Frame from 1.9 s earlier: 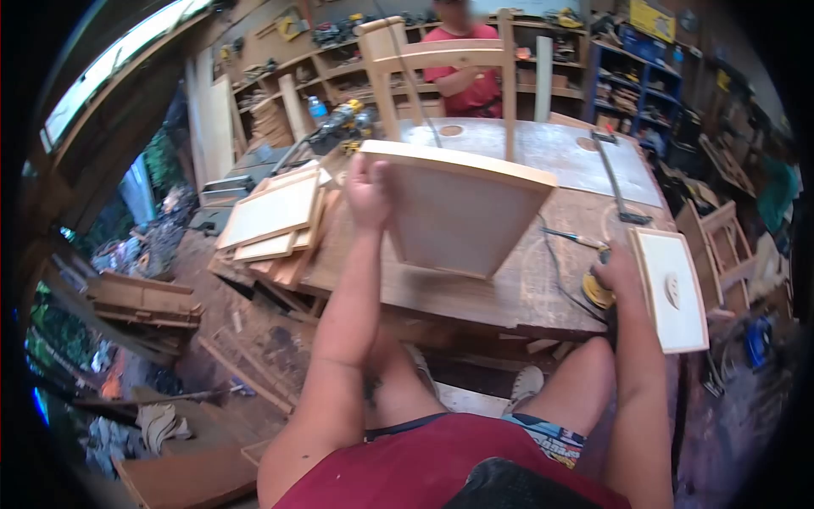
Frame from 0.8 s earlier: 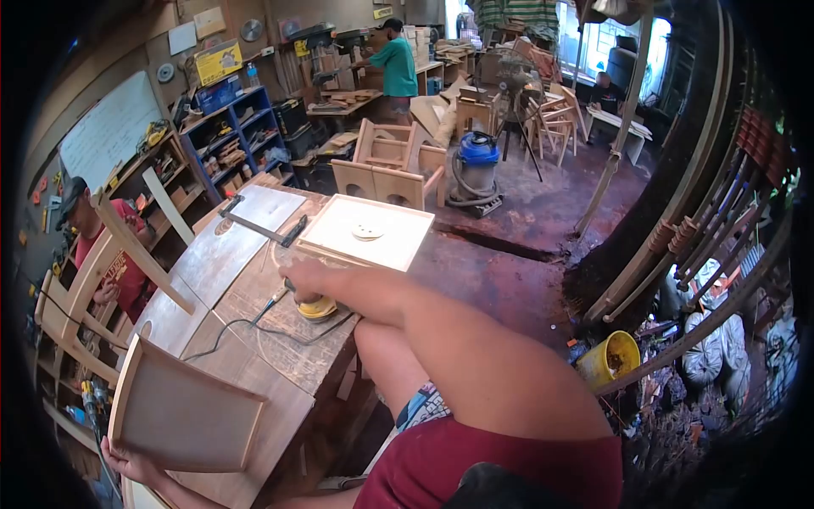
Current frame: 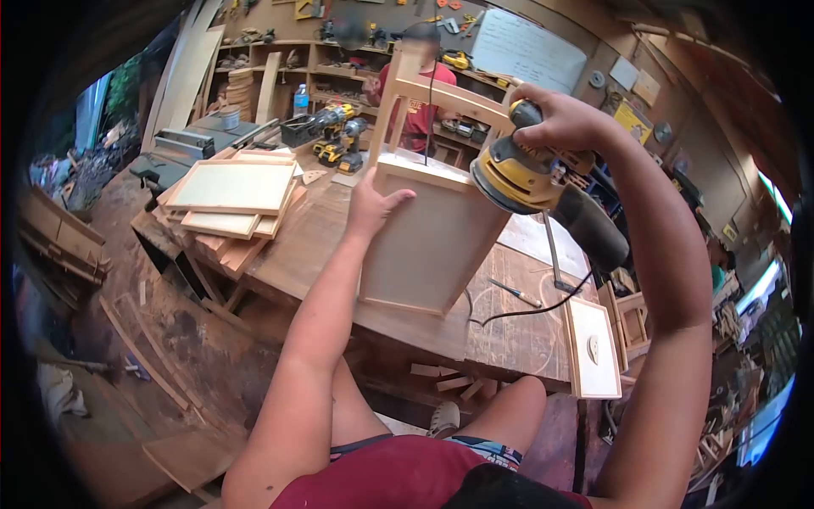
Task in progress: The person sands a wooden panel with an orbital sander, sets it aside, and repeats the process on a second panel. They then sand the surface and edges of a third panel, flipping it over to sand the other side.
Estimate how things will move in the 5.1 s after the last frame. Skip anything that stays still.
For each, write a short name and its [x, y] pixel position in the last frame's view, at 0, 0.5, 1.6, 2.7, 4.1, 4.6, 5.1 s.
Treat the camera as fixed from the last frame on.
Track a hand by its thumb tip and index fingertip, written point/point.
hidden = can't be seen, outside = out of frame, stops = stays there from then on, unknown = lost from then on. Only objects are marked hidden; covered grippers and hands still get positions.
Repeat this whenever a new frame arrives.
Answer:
wood-framed white panel: [426, 239] [427, 243] [430, 244] [429, 238] [399, 281] [393, 272] [382, 289]
yellow and black orbital sander: [521, 168] [434, 144] [404, 143] [583, 288] [548, 343] [543, 341] [541, 337]
left hand: [415, 187]/[390, 165] [417, 192]/[398, 173] [413, 193]/[396, 173] [412, 187]/[380, 152] [323, 237]/[316, 230] [326, 222]/[317, 222] [335, 237]/[321, 241]
right hand: [523, 135]/[513, 98] [423, 114]/[407, 87] [395, 116]/[378, 84] [585, 275]/[593, 251] [550, 332]/[559, 306] [546, 328]/[556, 306] [542, 322]/[551, 306]

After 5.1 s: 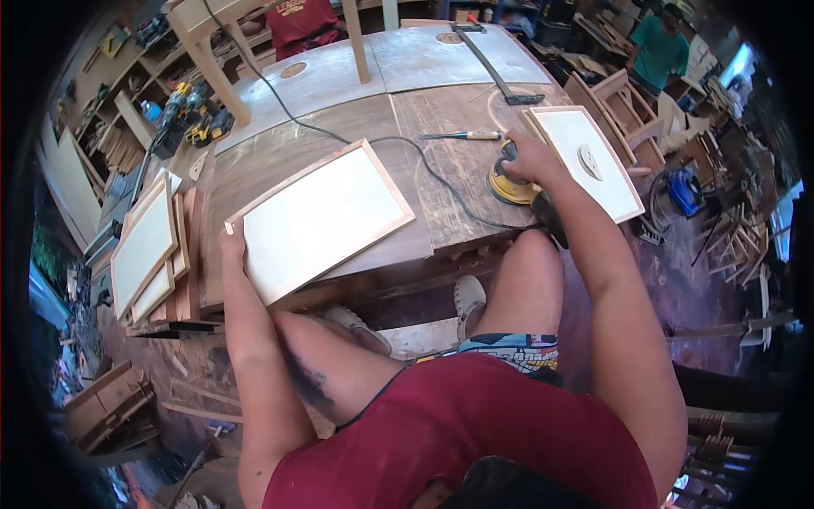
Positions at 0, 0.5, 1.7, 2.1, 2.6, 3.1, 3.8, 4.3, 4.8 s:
left hand: [238, 212]/[234, 223] [243, 219]/[236, 211] [378, 274]/[377, 225] [362, 257]/[368, 225] [357, 256]/[352, 240] [370, 256]/[354, 242] [377, 255]/[356, 245] [379, 246]/[358, 246] [391, 242]/[367, 244]

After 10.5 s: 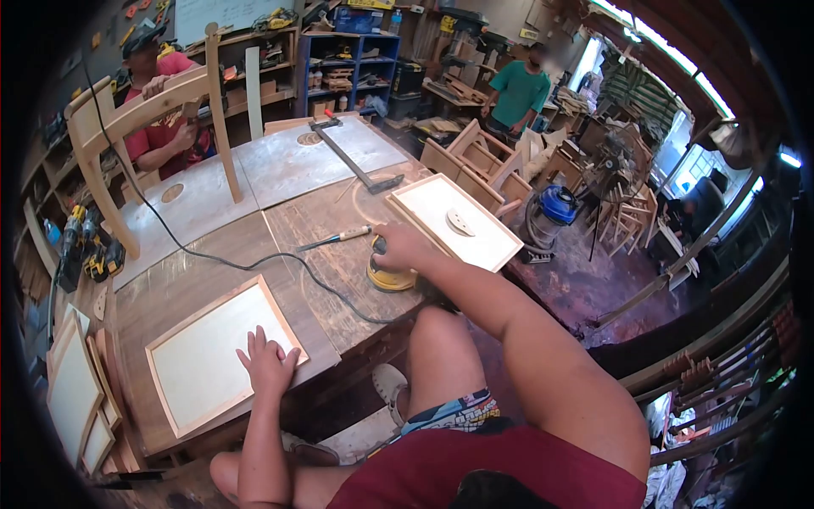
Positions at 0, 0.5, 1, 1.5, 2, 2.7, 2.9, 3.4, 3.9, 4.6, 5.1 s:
right hand: [377, 257]/[377, 229] [377, 256]/[377, 229] [379, 255]/[378, 230] [378, 255]/[377, 229] [378, 255]/[379, 231] [386, 219]/[408, 192] [391, 222]/[400, 189] [391, 224]/[390, 197] [384, 226]/[389, 202] [385, 221]/[384, 203] [385, 222]/[383, 205]

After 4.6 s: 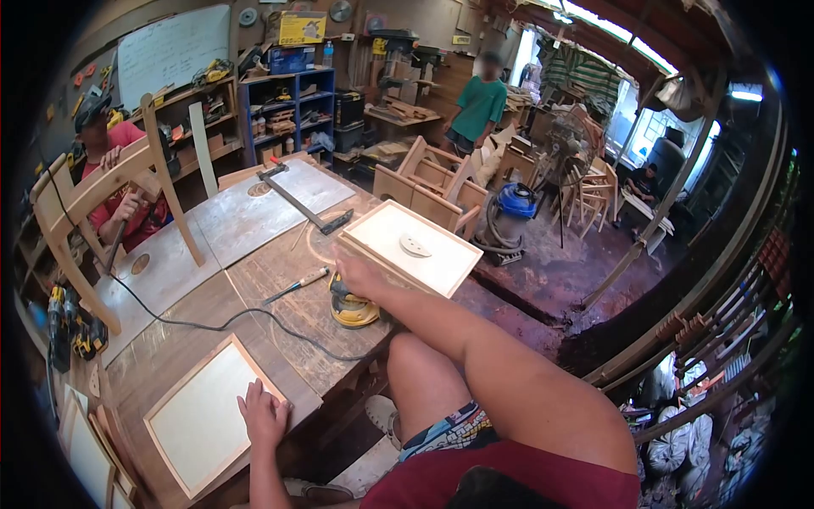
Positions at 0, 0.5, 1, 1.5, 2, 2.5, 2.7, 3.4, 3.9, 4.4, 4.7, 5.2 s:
right hand: [337, 260]/[333, 244] [337, 261]/[332, 246] [330, 264]/[337, 252] [336, 260]/[338, 265] [329, 267]/[336, 266] [328, 269]/[336, 270] [332, 265]/[338, 269] [337, 264]/[331, 252] stops

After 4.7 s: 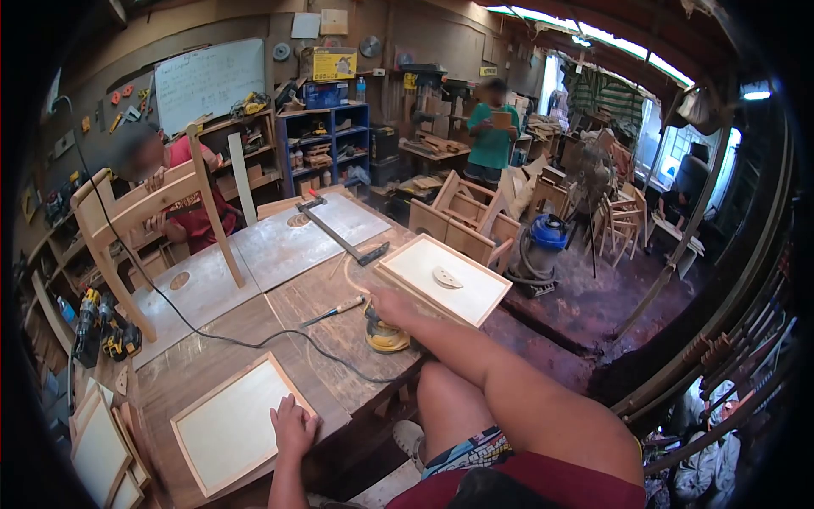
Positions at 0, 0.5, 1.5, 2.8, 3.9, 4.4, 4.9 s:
left hand: [317, 418]/[306, 419] [316, 417]/[306, 419] [314, 417]/[305, 416] [317, 420]/[306, 417] [317, 419]/[306, 416] outside/[476, 501] [442, 498]/[466, 500]
right hand: [371, 292]/[365, 281] [372, 293]/[366, 281] [371, 294]/[371, 282] [367, 295]/[373, 279] [373, 291]/[370, 284] [369, 292]/[375, 295] [369, 293]/[373, 294]

